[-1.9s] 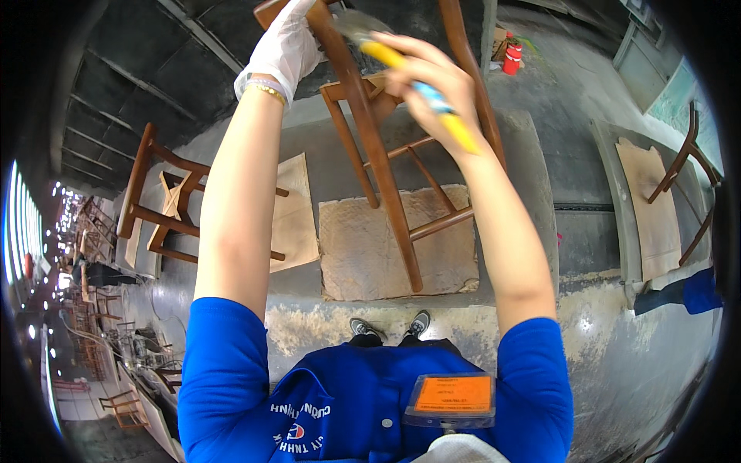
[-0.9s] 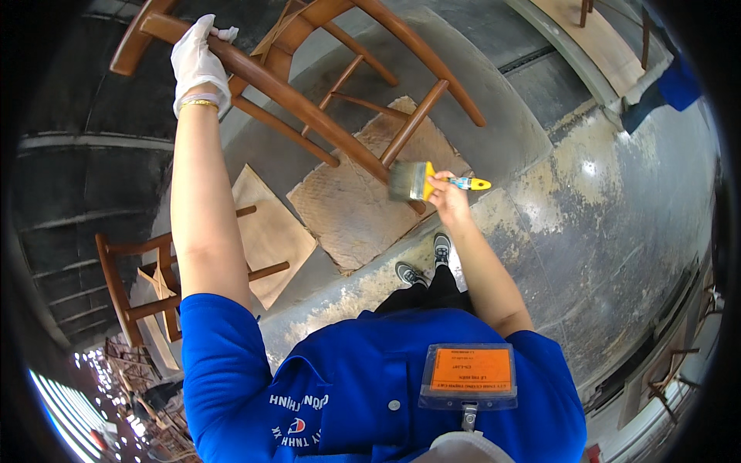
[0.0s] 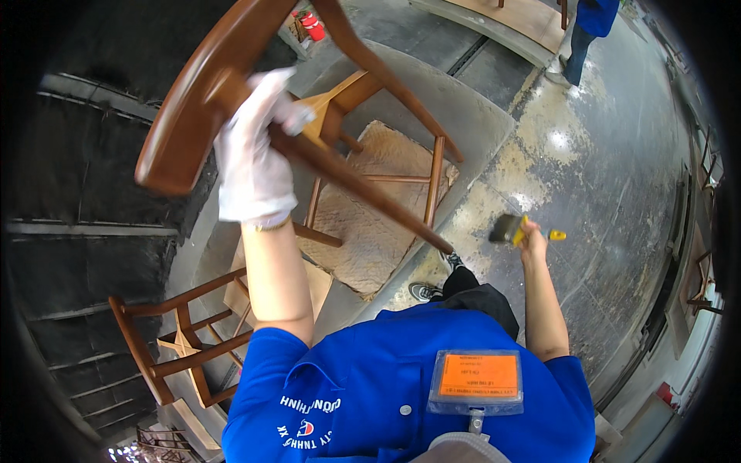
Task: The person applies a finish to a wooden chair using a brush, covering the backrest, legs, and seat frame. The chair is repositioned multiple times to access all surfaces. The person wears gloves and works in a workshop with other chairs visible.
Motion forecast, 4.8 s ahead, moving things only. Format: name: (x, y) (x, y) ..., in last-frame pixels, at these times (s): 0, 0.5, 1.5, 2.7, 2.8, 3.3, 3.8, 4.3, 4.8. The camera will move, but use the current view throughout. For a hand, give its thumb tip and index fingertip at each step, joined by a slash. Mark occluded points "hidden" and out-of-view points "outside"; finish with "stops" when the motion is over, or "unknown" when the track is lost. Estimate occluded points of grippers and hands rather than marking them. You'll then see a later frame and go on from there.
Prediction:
yellow-handled paintbrush: (521, 231) (489, 150) (436, 71) (578, 280) (571, 267) (453, 77) (446, 87) (420, 107) (371, 77)
wooden chair frame: (330, 127) (406, 57) (331, 90) (364, 80) (359, 78) (337, 94) (327, 86) (292, 100) (268, 110)
left hand: (271, 84)/(292, 84) outside (181, 46)/(190, 63) outside/(362, 3) outside/(366, 4) (377, 185)/(348, 167) (363, 179)/(356, 185) (275, 184)/(247, 193) (251, 164)/(238, 173)
right hand: (523, 219)/(525, 217) (488, 148)/(496, 147) (434, 77)/(438, 76) (585, 266)/(581, 275) (575, 255)/(573, 265) (459, 83)/(466, 80) (439, 75)/(450, 74) (418, 106)/(426, 101) (371, 91)/(375, 90)

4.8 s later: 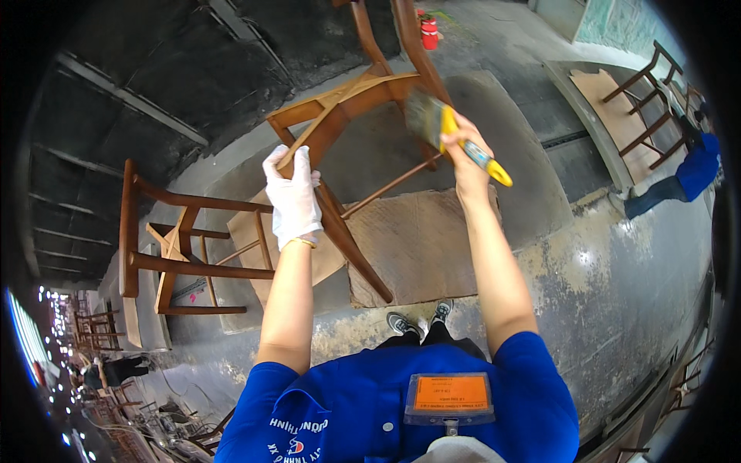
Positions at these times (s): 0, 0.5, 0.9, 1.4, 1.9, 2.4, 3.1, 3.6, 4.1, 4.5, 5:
yellow-handled paintbrush: (454, 132) (367, 128) (339, 129) (361, 259) (398, 302) (406, 310) (434, 279) (426, 221) (441, 156) (437, 160) (424, 114)
wooden chair frame: (347, 110) (343, 108) (344, 105) (352, 119) (358, 137) (367, 143) (374, 137) (391, 113) (387, 77) (394, 69) (400, 59)
left hand: (305, 151)/(290, 149) (266, 148)/(293, 144) (271, 143)/(278, 143) (272, 105)/(302, 113) (310, 111)/(306, 100) (308, 106)/(306, 97) (327, 113)/(324, 101) (339, 123)/(334, 109) (328, 124)/(321, 114) (331, 118)/(326, 108) (340, 111)/(337, 103)
right hand: (446, 144)/(450, 146) (373, 135)/(383, 131) (336, 151)/(345, 155) (371, 263)/(371, 263) (394, 311)/(390, 310) (403, 318)/(395, 312) (423, 268)/(431, 262) (422, 215)/(428, 211) (434, 167)/(432, 162) (430, 167)/(430, 165) (412, 124)/(418, 125)

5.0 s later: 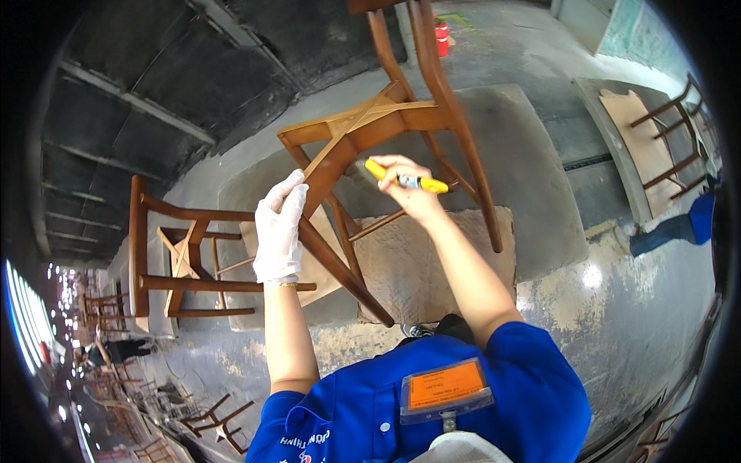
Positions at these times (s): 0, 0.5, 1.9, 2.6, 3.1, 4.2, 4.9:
yellow-handled paintbrush: (394, 177) (528, 160) (518, 365) (519, 367) (565, 303) (613, 221) (571, 150)
wooden chair frame: (365, 127) (381, 143) (415, 198) (431, 206) (467, 142) (477, 132) (480, 70)
left hand: (301, 190)/(301, 177) (306, 210)/(295, 199) (387, 268)/(390, 268) (393, 199)/(402, 196) (429, 138)/(434, 130) (424, 212)/(400, 203) (405, 83)/(396, 79)
right hand: (380, 187)/(385, 190) (529, 159)/(538, 162) (521, 354)/(524, 363) (519, 361)/(520, 365) (565, 299)/(565, 301) (617, 228)/(621, 230) (569, 146)/(568, 149)

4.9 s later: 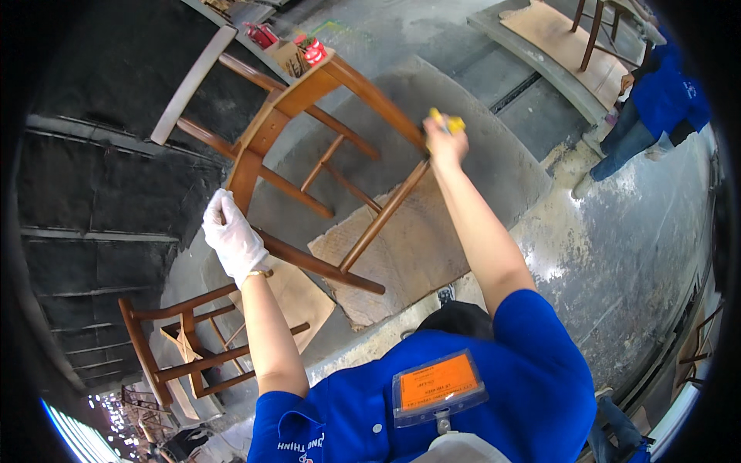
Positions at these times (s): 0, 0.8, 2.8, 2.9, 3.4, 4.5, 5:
yellow-handled paintbrush: (440, 125) (392, 182) (365, 283) (407, 293) (440, 291) (379, 305) (420, 349)
wooden chair frame: (284, 133) (279, 138) (284, 134) (281, 129) (346, 145) (383, 122) (383, 122)
left hand: (226, 197)/(223, 193) (207, 167)/(207, 166) (246, 176)/(222, 163) (282, 194)/(252, 191) (399, 265)/(381, 257) (232, 349)/(235, 331) (197, 329)/(198, 309)
right hand: (433, 123)/(438, 125) (394, 188)/(391, 190) (366, 288)/(356, 289) (420, 302)/(407, 302) (452, 295)/(445, 298) (386, 308)/(379, 313) (423, 354)/(417, 353)

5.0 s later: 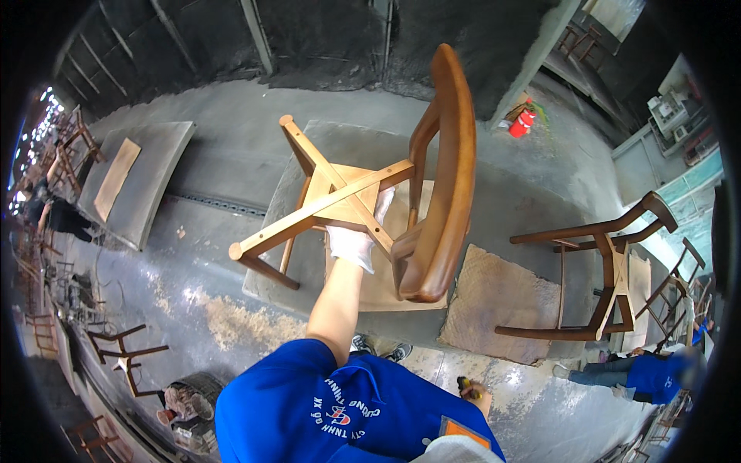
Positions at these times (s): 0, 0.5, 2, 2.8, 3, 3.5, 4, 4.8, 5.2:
yellow-handled paintbrush: (468, 389) hidden (473, 404) (520, 294) (534, 241) (458, 87) (514, 112) (445, 150) (372, 150)
wooden chair frame: (353, 197) (384, 183) (413, 193) (416, 214) (422, 221) (409, 214) (385, 198) (370, 193) (367, 199)
left hand: (343, 193)/(361, 176) (449, 244)/(446, 231) (382, 202)/(399, 195) (314, 210)/(319, 225) (332, 214)/(317, 217) (349, 230)/(331, 207) (362, 242)/(352, 222) (373, 247)/(364, 231) (375, 248)/(364, 234)
right hand: (465, 394)/(464, 391) (464, 410)/(464, 408) (467, 406)/(469, 404) (521, 293)/(526, 293) (529, 239)/(533, 240) (445, 85)/(451, 74) (506, 110)/(503, 114) (439, 162)/(441, 160) (380, 162)/(377, 162)

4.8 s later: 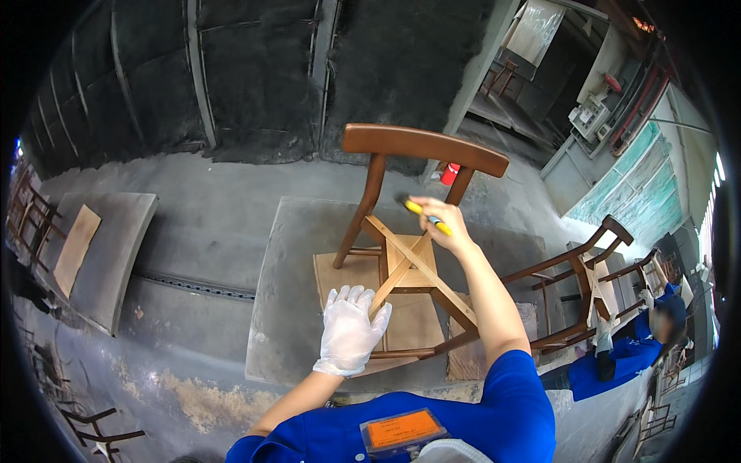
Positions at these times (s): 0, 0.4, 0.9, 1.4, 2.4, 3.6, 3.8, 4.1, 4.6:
yellow-handled paintbrush: (424, 213) (360, 221) (449, 160) (507, 161) (403, 207) (536, 313) (501, 288) (474, 348) (489, 333)
wooden chair frame: (410, 262) (405, 265) (411, 262) (412, 259) (411, 262) (451, 262) (440, 246) (445, 236) (430, 219)
left hand: (384, 309)/(371, 297) (384, 310)/(370, 299) (386, 312)/(374, 297) (390, 314)/(377, 297) (392, 318)/(381, 299) (410, 309)/(396, 302) (395, 279)/(384, 273) (398, 239)/(387, 230) (393, 194)/(382, 181)
right hand: (420, 225)/(421, 223) (368, 232)/(367, 232) (456, 161)/(450, 160) (503, 163)/(501, 161) (403, 217)/(404, 218) (540, 318)/(543, 319) (504, 294)/(508, 295) (475, 334)/(482, 336) (483, 332)/(486, 331)

